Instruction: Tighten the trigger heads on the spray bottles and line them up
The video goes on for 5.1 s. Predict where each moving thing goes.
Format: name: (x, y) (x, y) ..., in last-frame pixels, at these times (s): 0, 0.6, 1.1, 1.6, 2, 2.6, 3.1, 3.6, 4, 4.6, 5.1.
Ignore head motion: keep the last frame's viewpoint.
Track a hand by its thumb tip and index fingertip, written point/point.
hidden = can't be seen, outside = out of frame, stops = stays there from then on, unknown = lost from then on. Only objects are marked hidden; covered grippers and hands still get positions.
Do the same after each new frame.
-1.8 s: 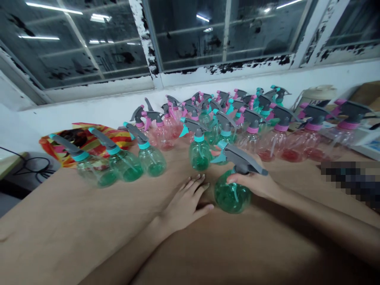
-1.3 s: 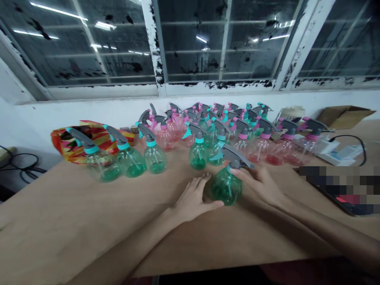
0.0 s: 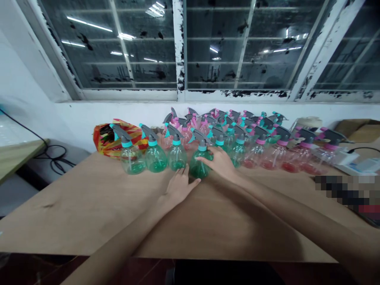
green spray bottle: (201, 158) (197, 153) (196, 150) stops
green spray bottle: (220, 146) (220, 146) (220, 146) (220, 146) (217, 148) (226, 156) (227, 155) (246, 179) (264, 184) (254, 167) (252, 166)
left hand: (199, 179)/(190, 165) (193, 179)/(187, 168) (176, 172)/(177, 171) (190, 178)/(192, 176) (199, 182)/(200, 177) (213, 183)/(211, 177) (217, 185)/(215, 179) (247, 199)/(235, 175) (260, 211)/(253, 177) (226, 193)/(222, 172) (226, 192)/(223, 175)
right hand: (197, 157)/(203, 152) (194, 151)/(201, 146) (193, 151)/(200, 144) (220, 146)/(224, 143) (211, 148)/(221, 144) (218, 154)/(230, 149) (220, 156)/(227, 148) (245, 182)/(241, 172) (255, 166)/(246, 157) (243, 154)/(236, 152) (241, 155)/(234, 150)

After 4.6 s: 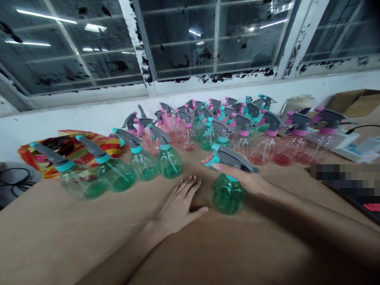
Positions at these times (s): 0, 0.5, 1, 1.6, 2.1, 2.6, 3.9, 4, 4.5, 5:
green spray bottle: (229, 186) (225, 183) (227, 182) (224, 180) (228, 182) (228, 180) (229, 181) stops
right hand: (215, 166)/(208, 161) (212, 170)/(204, 161) (211, 171)/(201, 156) (212, 173)/(201, 159) (214, 169)/(212, 172) (214, 169)/(203, 161) (215, 173)/(204, 162) (215, 173)/(203, 162) (215, 172)/(204, 162) (221, 175)/(215, 173)

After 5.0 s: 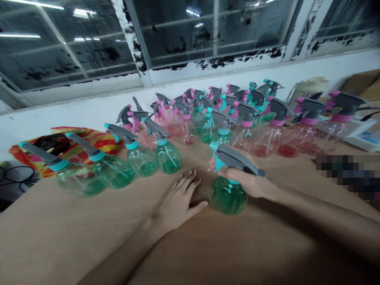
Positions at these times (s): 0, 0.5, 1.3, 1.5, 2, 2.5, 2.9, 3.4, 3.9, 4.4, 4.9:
green spray bottle: (229, 186) (230, 184) (230, 185) (230, 185) (231, 185) (230, 187) (217, 178) (193, 152) (191, 147) stops
left hand: (207, 204)/(201, 180) (206, 203)/(201, 180) (206, 204)/(201, 180) (206, 204)/(201, 179) (206, 203)/(201, 180) (206, 203)/(201, 180) (205, 197)/(198, 182) (199, 195)/(194, 187) (199, 197)/(195, 185) stops
right hand: (221, 171)/(214, 170) (213, 168)/(202, 153) (213, 169)/(204, 157) (212, 169)/(210, 165) (213, 174)/(204, 153) (225, 183)/(220, 154) (222, 183)/(220, 168) (188, 151)/(196, 138) (187, 145)/(194, 134) (191, 151)/(194, 136) (229, 142)/(233, 136)

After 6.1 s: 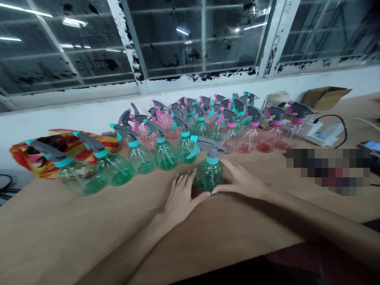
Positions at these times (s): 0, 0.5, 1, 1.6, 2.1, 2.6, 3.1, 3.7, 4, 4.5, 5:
green spray bottle: (210, 169) (210, 169) (226, 175) (224, 177) (219, 176) (217, 177) (215, 178) (203, 170) (199, 164) (200, 159) (207, 160)
left hand: (208, 192)/(197, 171) (206, 191)/(196, 170) (214, 203)/(208, 176) (214, 211)/(207, 179) (202, 191)/(197, 177) unknown
right hand: (214, 190)/(211, 158) (214, 188)/(211, 158) (211, 180)/(199, 150) (211, 168)/(205, 162) (212, 166)/(207, 163) (213, 170)/(204, 163) (211, 172)/(203, 158) (205, 166)/(199, 161) (200, 157)/(198, 160) (200, 161)/(192, 156) (200, 162)/(192, 153)

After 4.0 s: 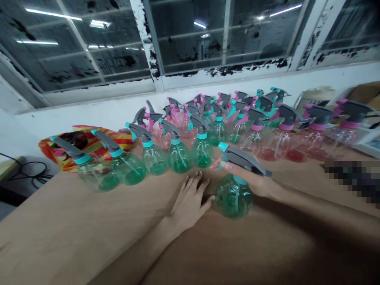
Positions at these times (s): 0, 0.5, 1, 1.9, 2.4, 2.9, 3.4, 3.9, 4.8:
right hand: (222, 166)/(219, 168) (222, 170)/(212, 163) (222, 171)/(212, 159) (221, 170)/(214, 162) (224, 169)/(219, 168) (222, 168)/(219, 157) (222, 166)/(218, 164) (221, 169)/(217, 166) (221, 167)/(213, 161)

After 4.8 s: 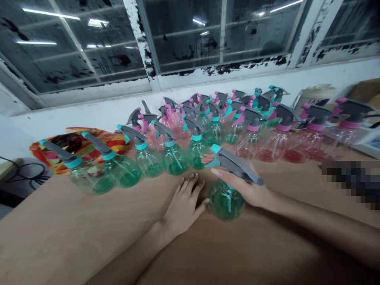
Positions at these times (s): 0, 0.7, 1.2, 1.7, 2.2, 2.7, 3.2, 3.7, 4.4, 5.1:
green spray bottle: (227, 192) (232, 194) (225, 192) (228, 191) (232, 166) (226, 147) (223, 143) stops
pink spray bottle: (249, 139) (249, 139) (249, 139) (249, 139) (249, 139) (249, 139) (249, 139) (249, 139) (248, 137) (254, 177)
right hand: (214, 172)/(205, 165) (217, 173)/(219, 178) (212, 179)/(221, 180) (226, 204)/(225, 169) (227, 172)/(235, 153) (220, 150)/(230, 138) (216, 145)/(227, 135) (220, 148)/(232, 132) (242, 138)/(252, 131) (248, 186)/(259, 164)

